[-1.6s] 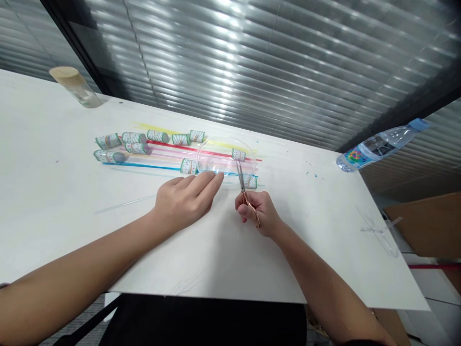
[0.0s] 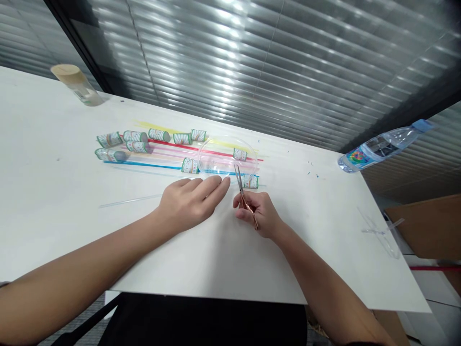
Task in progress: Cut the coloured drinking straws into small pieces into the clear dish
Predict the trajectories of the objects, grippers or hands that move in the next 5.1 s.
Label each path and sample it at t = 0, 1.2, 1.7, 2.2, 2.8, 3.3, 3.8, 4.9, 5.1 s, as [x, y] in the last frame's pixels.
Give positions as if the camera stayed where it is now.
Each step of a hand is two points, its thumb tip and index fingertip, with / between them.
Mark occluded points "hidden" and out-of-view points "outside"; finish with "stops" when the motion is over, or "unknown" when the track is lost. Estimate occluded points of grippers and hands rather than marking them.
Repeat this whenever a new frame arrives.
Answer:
right hand: [234, 212]/[237, 212] [232, 208]/[240, 213] [239, 201]/[243, 212] [234, 211]/[240, 214] [230, 218]/[240, 215] [232, 215]/[239, 215] [231, 214]/[241, 215] [230, 209]/[241, 213] [232, 206]/[243, 212]

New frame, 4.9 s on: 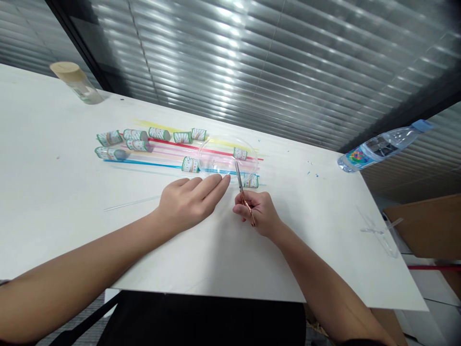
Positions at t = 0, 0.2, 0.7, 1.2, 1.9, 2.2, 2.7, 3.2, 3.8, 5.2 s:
right hand: [231, 208]/[241, 212] [233, 205]/[243, 211] [233, 212]/[241, 215] [230, 218]/[240, 216] [229, 218]/[241, 216] [228, 217]/[240, 215] [228, 212]/[240, 214] [230, 209]/[241, 212] [228, 208]/[241, 213] [227, 217]/[240, 216]

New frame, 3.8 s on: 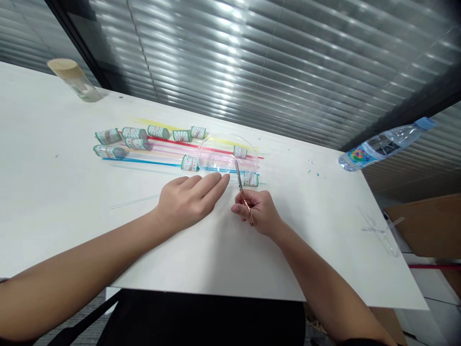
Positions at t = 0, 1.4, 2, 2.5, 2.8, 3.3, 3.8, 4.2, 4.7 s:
rose-gold scissors: [241, 191] [240, 197] [243, 190] [245, 189] [245, 190] [243, 193] [243, 194] [244, 192] [249, 185]
left hand: [216, 189]/[230, 181] [217, 191]/[234, 184] [215, 187]/[227, 180] [214, 187]/[227, 179] [212, 187]/[229, 178] [216, 190]/[230, 182] [217, 191]/[233, 182] [211, 182]/[217, 164] [159, 129]/[168, 136]
right hand: [228, 207]/[241, 211] [227, 216]/[240, 215] [231, 206]/[243, 211] [232, 202]/[243, 210] [234, 206]/[241, 212] [233, 209]/[240, 211] [232, 208]/[239, 212] [233, 203]/[240, 211] [244, 192]/[240, 205]

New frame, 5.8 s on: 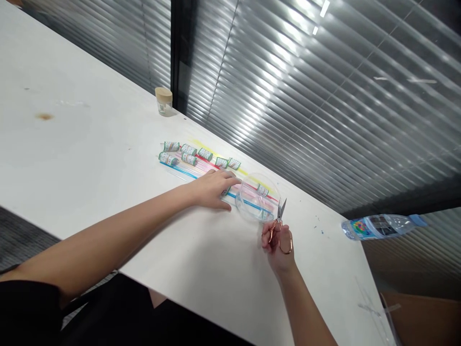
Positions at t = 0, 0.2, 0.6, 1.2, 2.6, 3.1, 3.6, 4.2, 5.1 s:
rose-gold scissors: [279, 222] [279, 221] [279, 221] [311, 217] [305, 214] stops
clear plastic dish: [256, 197] [257, 196] [257, 198] [260, 218] [263, 259] stops
left hand: [230, 209]/[241, 184] [234, 214]/[244, 180] [248, 216]/[250, 180] [245, 235]/[252, 208] unknown
right hand: [286, 225]/[264, 233] [285, 224]/[263, 233] [285, 224]/[262, 233] [326, 225]/[291, 225] [316, 217]/[288, 219] stops

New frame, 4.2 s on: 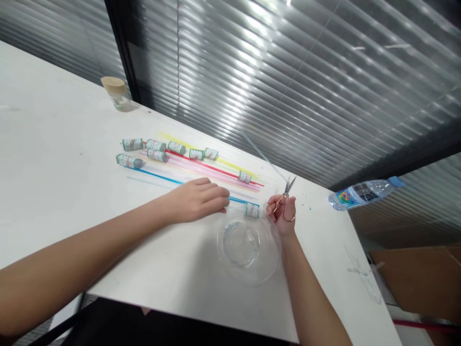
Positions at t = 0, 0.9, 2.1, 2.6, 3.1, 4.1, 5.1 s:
rose-gold scissors: [285, 194] [285, 195] [288, 195] [287, 195] [287, 195] [288, 195] [257, 208]
clear plastic dish: [247, 248] [247, 248] [242, 201] [242, 200] [242, 200] [242, 192] [236, 175]
clear drinking straw: [266, 157] [264, 158] [271, 157] [268, 157] [267, 157] [266, 157] [208, 196]
bundle of blue straws: [181, 184] [181, 184] [181, 184] [191, 183] [192, 176] stops
left hand: [224, 208]/[225, 206] [227, 215]/[231, 219] [223, 189]/[221, 192] [195, 187]/[201, 177] [179, 175]/[185, 171] [219, 205]/[218, 201] [220, 189]/[207, 209]
right hand: [295, 196]/[269, 203] [294, 196]/[269, 203] [297, 197]/[272, 203] [295, 197]/[271, 203] [294, 197]/[270, 203] [295, 198]/[271, 203] [248, 218]/[244, 222]

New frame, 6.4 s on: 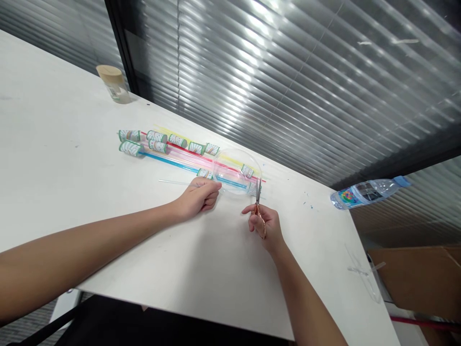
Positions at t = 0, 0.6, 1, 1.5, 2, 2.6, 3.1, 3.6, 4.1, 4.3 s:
left hand: [224, 184]/[201, 197] [224, 184]/[200, 195] [223, 183]/[200, 196] [224, 183]/[201, 201] [224, 186]/[204, 206] [224, 187]/[206, 205] [226, 189]/[207, 205] [226, 187]/[203, 203] [226, 193]/[206, 207] [226, 193]/[206, 207]

